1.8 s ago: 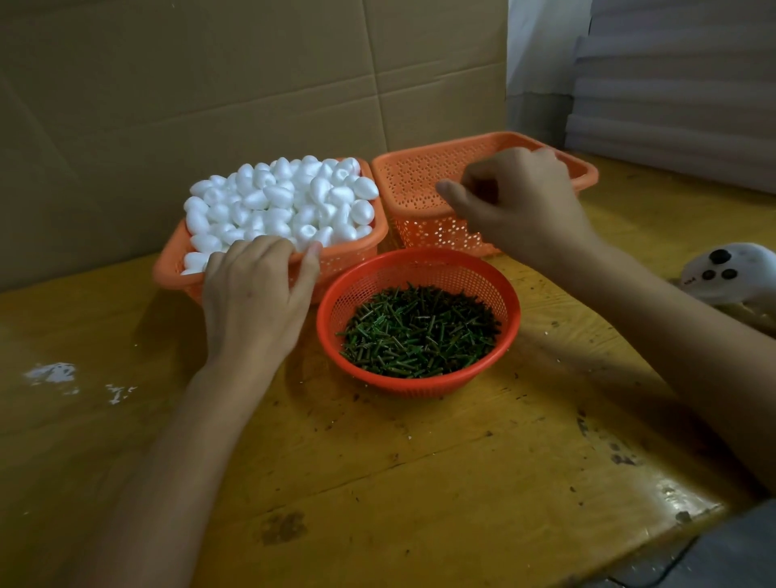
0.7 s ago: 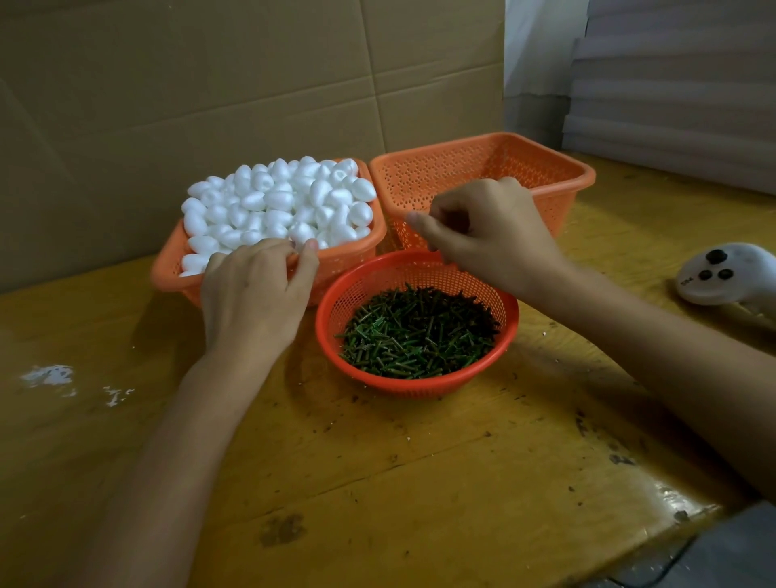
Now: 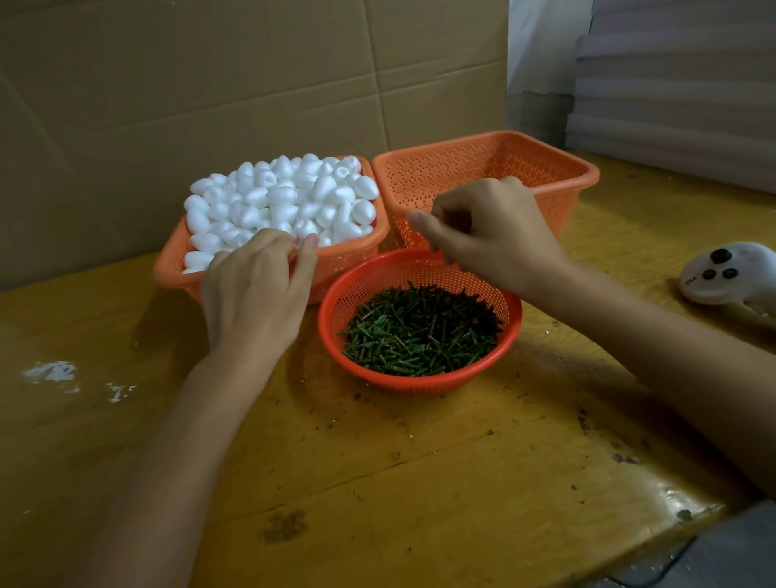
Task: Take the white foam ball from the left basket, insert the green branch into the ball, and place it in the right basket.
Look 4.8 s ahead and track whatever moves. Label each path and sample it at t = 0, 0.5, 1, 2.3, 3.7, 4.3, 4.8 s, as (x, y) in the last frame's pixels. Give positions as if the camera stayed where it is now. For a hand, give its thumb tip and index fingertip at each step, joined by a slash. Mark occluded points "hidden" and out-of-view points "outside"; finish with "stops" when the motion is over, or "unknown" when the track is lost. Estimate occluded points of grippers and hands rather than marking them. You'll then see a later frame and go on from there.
white foam ball: hidden hidden hidden (282, 223) (369, 261) (377, 260) (378, 264)
left hand: (307, 233)/(298, 257) (304, 230)/(306, 236) (308, 232)/(310, 257) (285, 228)/(288, 200) (376, 277)/(375, 254) (382, 267)/(380, 240) (384, 272)/(387, 252)
right hand: (413, 208)/(444, 242) (412, 208)/(447, 241) (409, 209)/(444, 242) (401, 340)/(394, 317) (414, 255)/(415, 248) (404, 311)/(395, 304) (402, 312)/(394, 303)

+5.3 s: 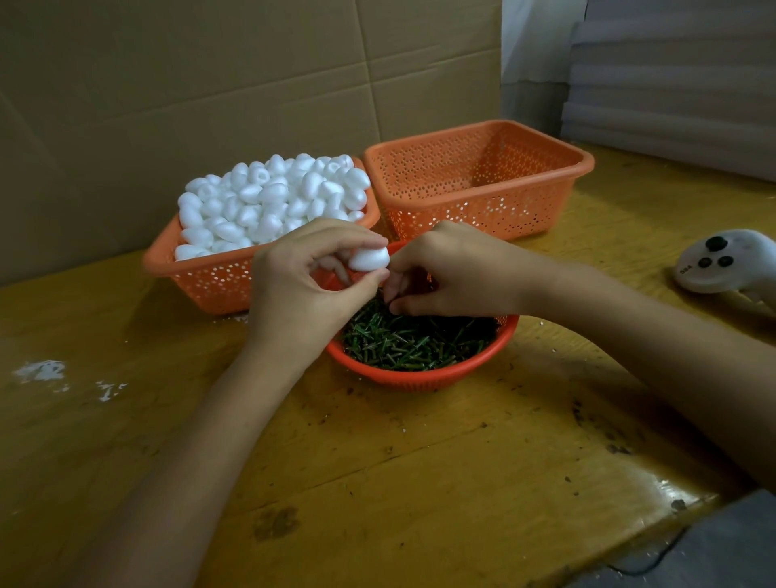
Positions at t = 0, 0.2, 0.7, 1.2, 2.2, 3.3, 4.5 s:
left hand: (379, 271)/(374, 245) (382, 270)/(379, 244) (388, 271)/(359, 212) (390, 272)/(362, 250) (383, 278)/(362, 256) (384, 277)/(353, 248) (380, 274)/(371, 262)

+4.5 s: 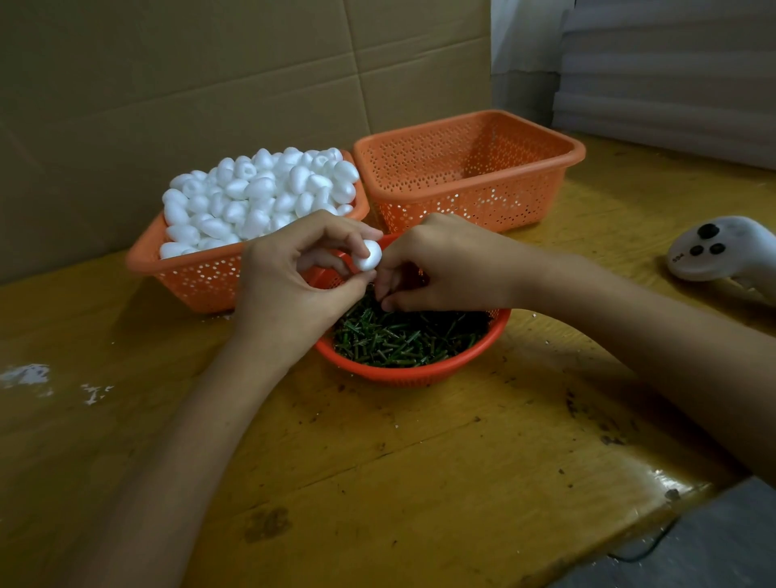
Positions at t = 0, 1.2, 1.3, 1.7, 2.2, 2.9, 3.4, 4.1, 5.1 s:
white foam ball: (367, 255) (368, 249) (371, 250) (370, 251) (371, 249) (366, 250) (357, 245) (353, 246) (363, 246)
left hand: (370, 268)/(360, 255) (368, 264)/(363, 239) (368, 266)/(364, 245) (367, 266)/(364, 242) (370, 261)/(362, 236) (366, 260)/(374, 225) (363, 258)/(343, 232) (364, 257)/(339, 234) (368, 260)/(363, 230)
right hand: (388, 302)/(378, 296) (387, 303)/(377, 296) (387, 302)/(377, 296) (387, 303)/(377, 297) (387, 304)/(378, 299) (391, 301)/(372, 301) (395, 290)/(377, 283) (393, 276)/(384, 242) (393, 276)/(387, 243)

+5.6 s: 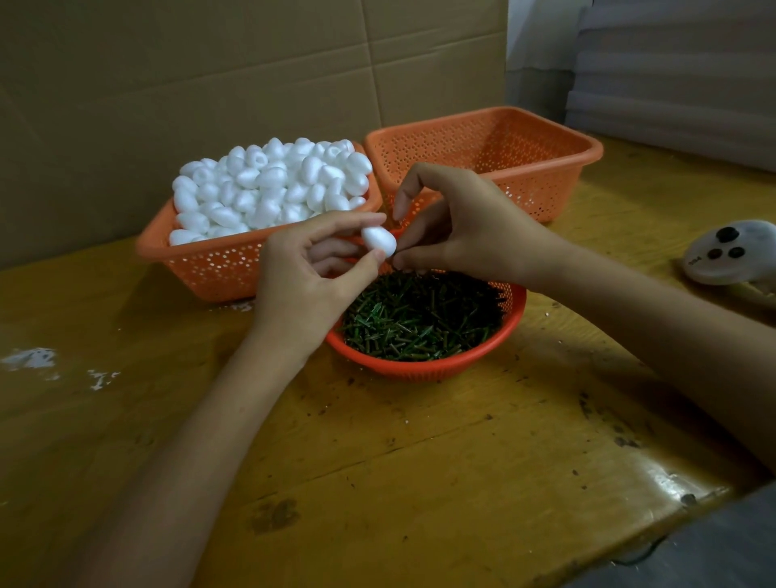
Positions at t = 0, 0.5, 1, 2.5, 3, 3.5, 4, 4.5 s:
white foam ball: (378, 240) (381, 240) (386, 245) (379, 244) (379, 243) (392, 254) (382, 242) (380, 211)
short green branch: (390, 259) (390, 261) hidden hidden hidden hidden hidden (389, 234)
left hand: (382, 255)/(382, 218) (383, 252)/(371, 213) (385, 250)/(378, 227) (377, 236)/(371, 222) (374, 241)/(368, 221) (394, 263)/(378, 245) (383, 243)/(364, 218) (352, 206)/(349, 199)
right hand: (404, 266)/(409, 220) (404, 269)/(407, 225) (402, 264)/(403, 222) (391, 267)/(392, 270) (392, 267)/(395, 266) (398, 276)/(402, 264) (394, 270)/(395, 262) (396, 245)/(398, 240)

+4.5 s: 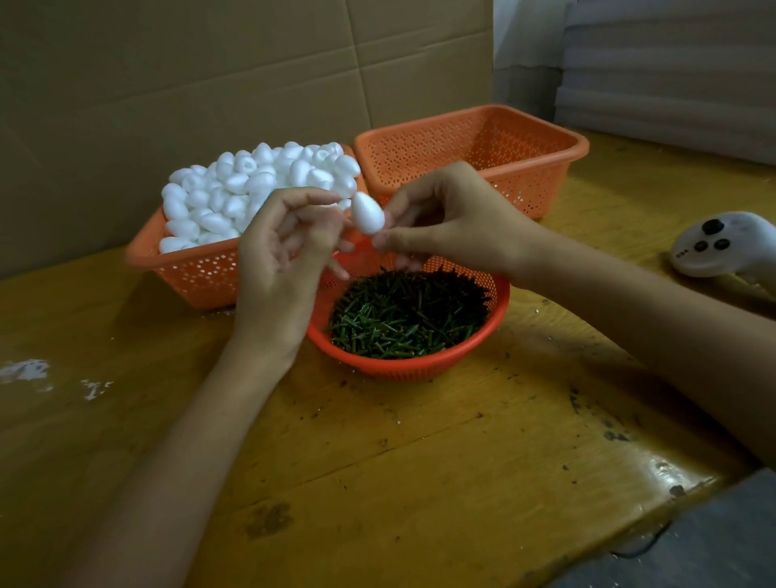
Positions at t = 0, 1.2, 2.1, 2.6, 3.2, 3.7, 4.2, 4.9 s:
white foam ball: hidden hidden (318, 230) (338, 246) (347, 250) stops
left hand: (337, 209)/(336, 202) (260, 219)/(254, 266) (330, 234)/(315, 195) (350, 253)/(333, 230) (356, 265)/(352, 235) (361, 260)/(357, 219) (356, 256)/(356, 229) (360, 267)/(347, 242)
right hand: (385, 247)/(386, 242) (464, 151)/(463, 133) (393, 325)/(379, 310) (389, 318)/(380, 308) stops

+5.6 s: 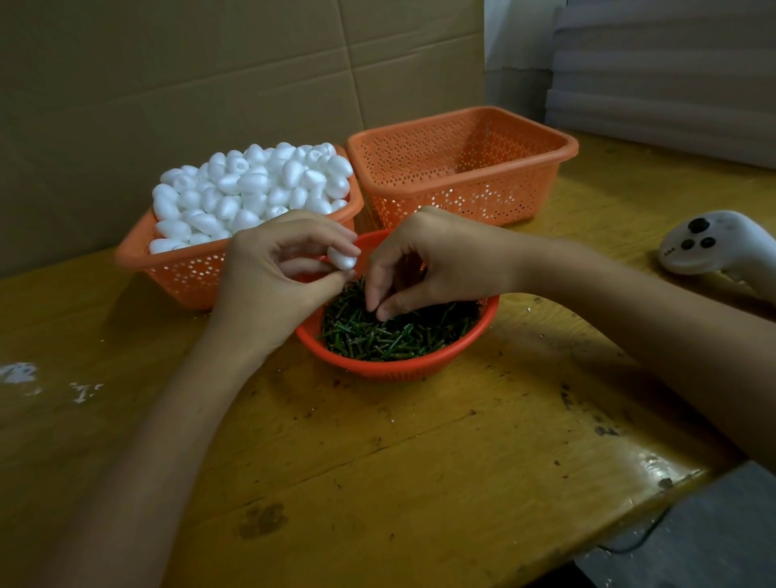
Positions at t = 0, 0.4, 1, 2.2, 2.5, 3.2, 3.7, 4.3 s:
left hand: (352, 275)/(352, 252) (351, 272)/(359, 244) (356, 272)/(360, 234) (362, 261)/(360, 239) (360, 261)/(353, 243) (360, 271)/(350, 250) (358, 279)/(360, 255) (357, 280)/(359, 255)

